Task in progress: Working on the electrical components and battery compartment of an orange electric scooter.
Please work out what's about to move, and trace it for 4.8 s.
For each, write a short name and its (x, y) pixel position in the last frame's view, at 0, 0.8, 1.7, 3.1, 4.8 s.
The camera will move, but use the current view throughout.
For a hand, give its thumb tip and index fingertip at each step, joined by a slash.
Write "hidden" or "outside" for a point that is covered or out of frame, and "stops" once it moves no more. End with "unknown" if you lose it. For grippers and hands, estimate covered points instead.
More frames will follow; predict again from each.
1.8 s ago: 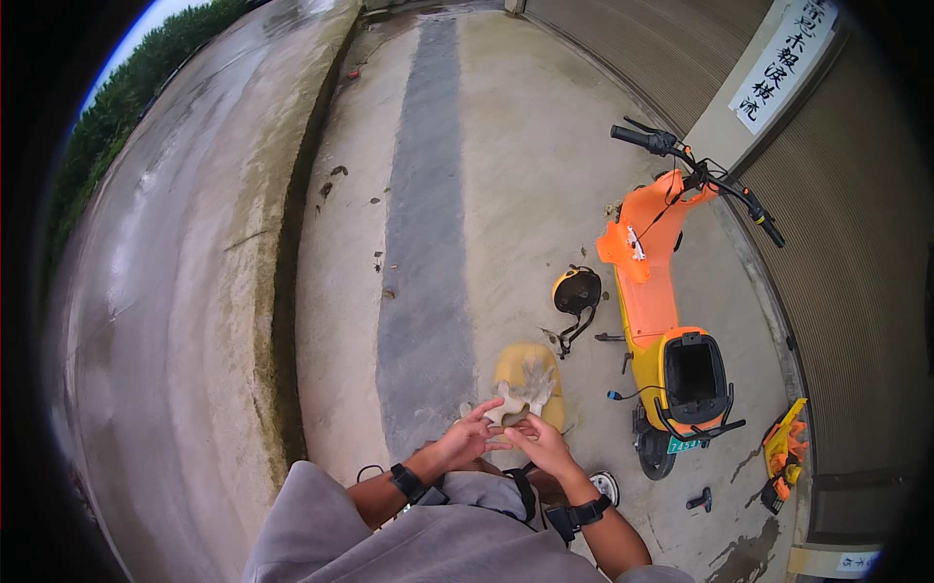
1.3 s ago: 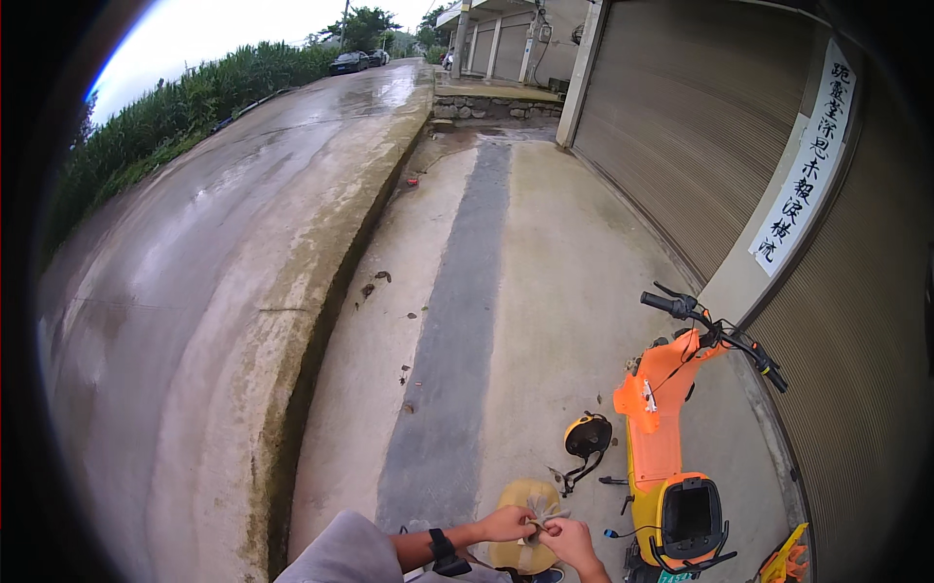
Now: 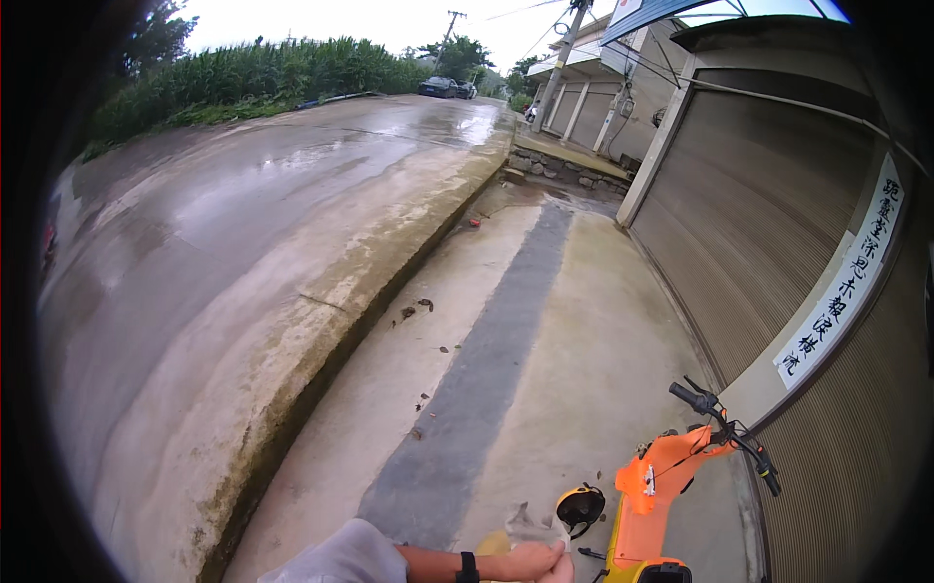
left hand: (545, 562)/(552, 552) outside/(561, 573) outside/(567, 575) outside outside
right hand: (550, 551)/(543, 545) (568, 536)/(550, 529) (584, 539)/(570, 533) (541, 550)/(529, 552) (492, 580)/outside

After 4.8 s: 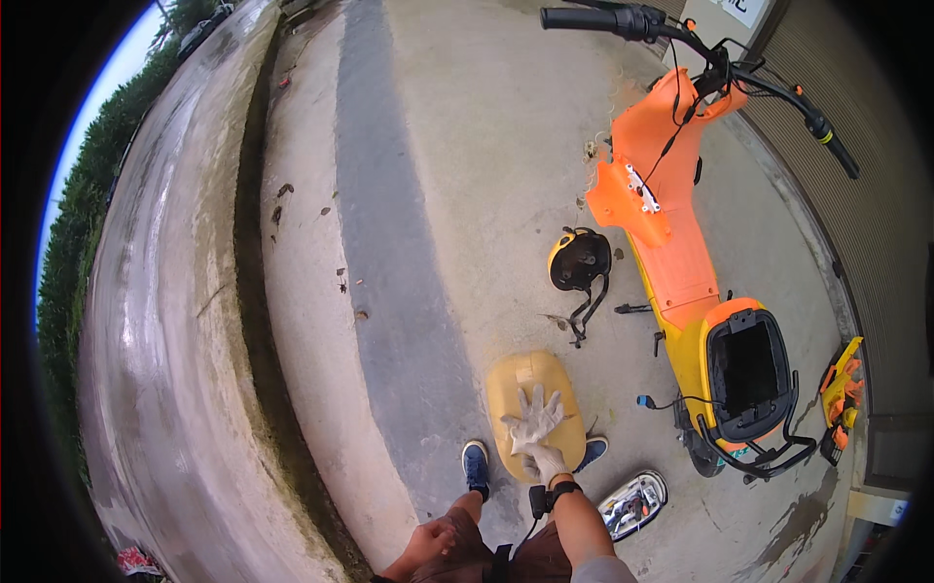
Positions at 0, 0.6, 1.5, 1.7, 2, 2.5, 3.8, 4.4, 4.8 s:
left hand: (450, 532)/(452, 533) (436, 469)/(439, 476) (484, 518)/(476, 501) (494, 515)/(487, 499) (476, 494)/(490, 500) (430, 466)/(451, 457) (444, 432)/(482, 442) (465, 454)/(494, 439) (466, 450)/(481, 433)
right hand: (522, 445)/(526, 451) (489, 493)/(488, 481) (504, 483)/(519, 455) (497, 477)/(510, 448) (482, 483)/(494, 457) (459, 487)/(471, 486) (405, 524)/(424, 535) (425, 531)/(435, 548) (417, 553)/(439, 545)

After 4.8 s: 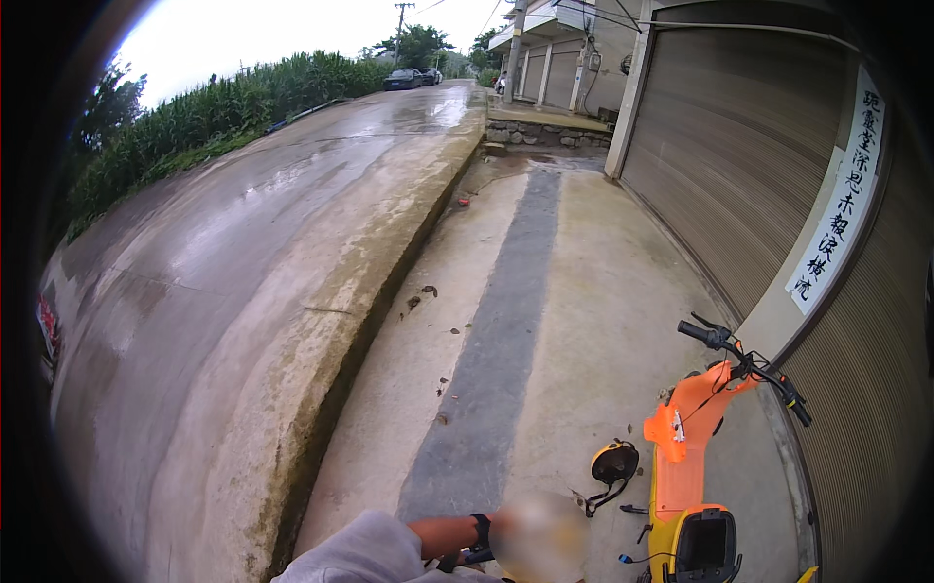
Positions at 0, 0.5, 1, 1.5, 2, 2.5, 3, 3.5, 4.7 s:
left hand: (566, 497)/(567, 498) (548, 529)/(542, 531) (557, 500)/(559, 519) (561, 457)/(571, 469) (581, 478)/(589, 492) (597, 530)/(603, 524) (472, 551)/(463, 548) (582, 581)/(570, 580) outside/(738, 579)
right hand: (506, 544)/(511, 550) (524, 530)/(535, 525) (550, 512)/(544, 512) (536, 520)/(549, 516) (528, 537)/(524, 545) (555, 564)/(546, 567) outside (713, 578)/outside outside

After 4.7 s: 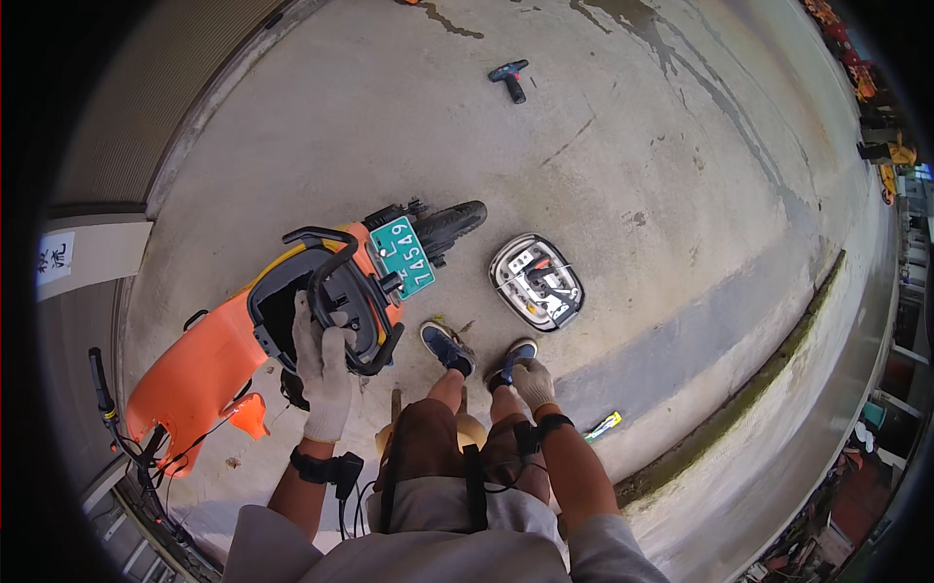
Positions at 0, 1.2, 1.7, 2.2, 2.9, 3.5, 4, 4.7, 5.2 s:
metal ring wrench: hidden hidden (524, 259) (550, 253) (410, 391) (402, 345) (410, 368) (382, 324) (379, 317)
left hand: (330, 329)/(311, 297) (306, 353)/(291, 348) (318, 346)/(304, 326) (359, 376)/(348, 332) (337, 369)/(322, 337) (342, 367)/(321, 332) (363, 364)/(352, 328) (366, 355)/(353, 322) (366, 356)/(352, 325)
right hand: (516, 365)/(514, 361) (540, 252)/(540, 256) (540, 253)/(540, 257) (554, 269)/(548, 256) (408, 395)/(401, 384) (405, 351)/(399, 337) (412, 375)/(416, 367) (389, 333)/(377, 314) (392, 328)/(385, 312)

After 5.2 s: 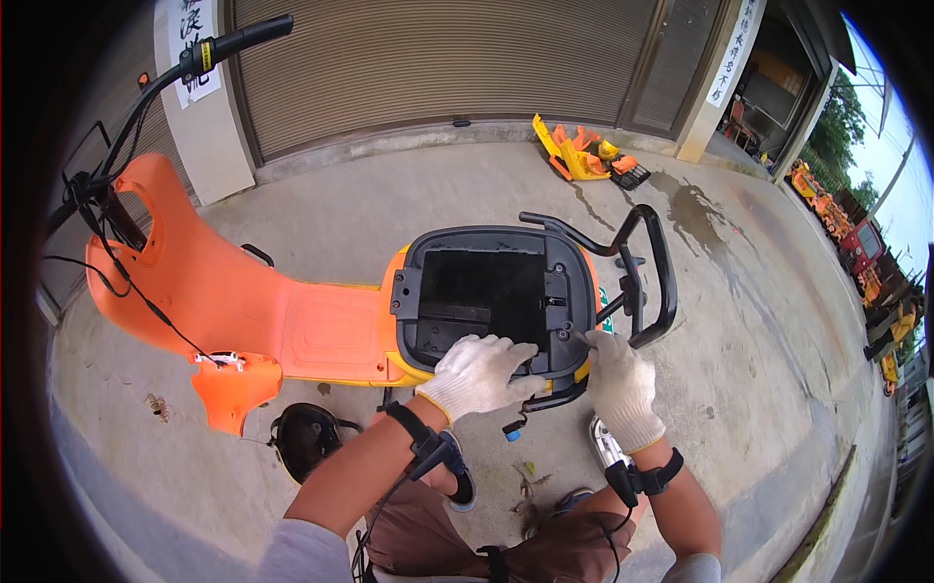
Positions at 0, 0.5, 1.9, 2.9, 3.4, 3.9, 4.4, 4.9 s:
metal ring wrench: (587, 340) (558, 344) (570, 327) hidden hidden (565, 332) (566, 380) (556, 361)
left hand: (538, 385)/(527, 348) (539, 385)/(525, 349) (542, 384)/(524, 361) (561, 373)/(538, 355) (557, 379)/(534, 358) (543, 383)/(524, 357) (538, 385)/(524, 354) (525, 396)/(526, 356)
right hand: (597, 357)/(598, 335) (571, 344)/(576, 335) (577, 335)/(584, 326) (583, 326)/(586, 309) (578, 325)/(588, 312) (572, 340)/(577, 328) (580, 363)/(562, 375) (565, 356)/(546, 372)

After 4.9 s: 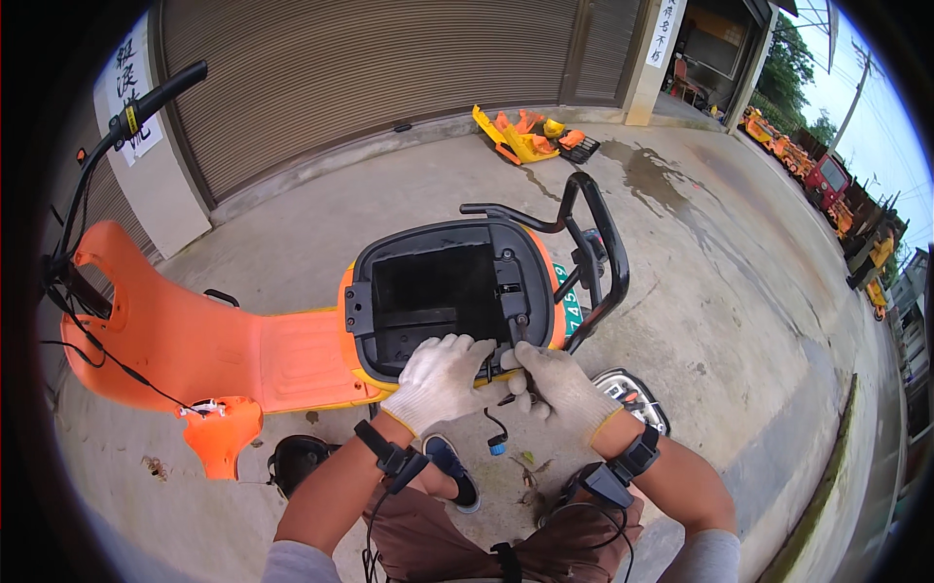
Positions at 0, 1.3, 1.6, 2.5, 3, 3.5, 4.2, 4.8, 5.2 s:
metal ring wrench: (518, 350) (527, 385) (692, 267) (613, 177) (624, 184) (625, 200) (629, 210) (553, 351) (512, 351)
left hand: (494, 390)/(488, 349) (492, 356)/(488, 343) (439, 377)/(438, 344) unknown
right hand: (526, 343)/(511, 362) (537, 365)/(518, 370) (681, 283)/(678, 269) (616, 203)/(623, 187) (620, 208)/(629, 195) (619, 221)/(624, 210) (621, 227)/(623, 218) (564, 356)/(544, 370) (514, 344)/(496, 349)

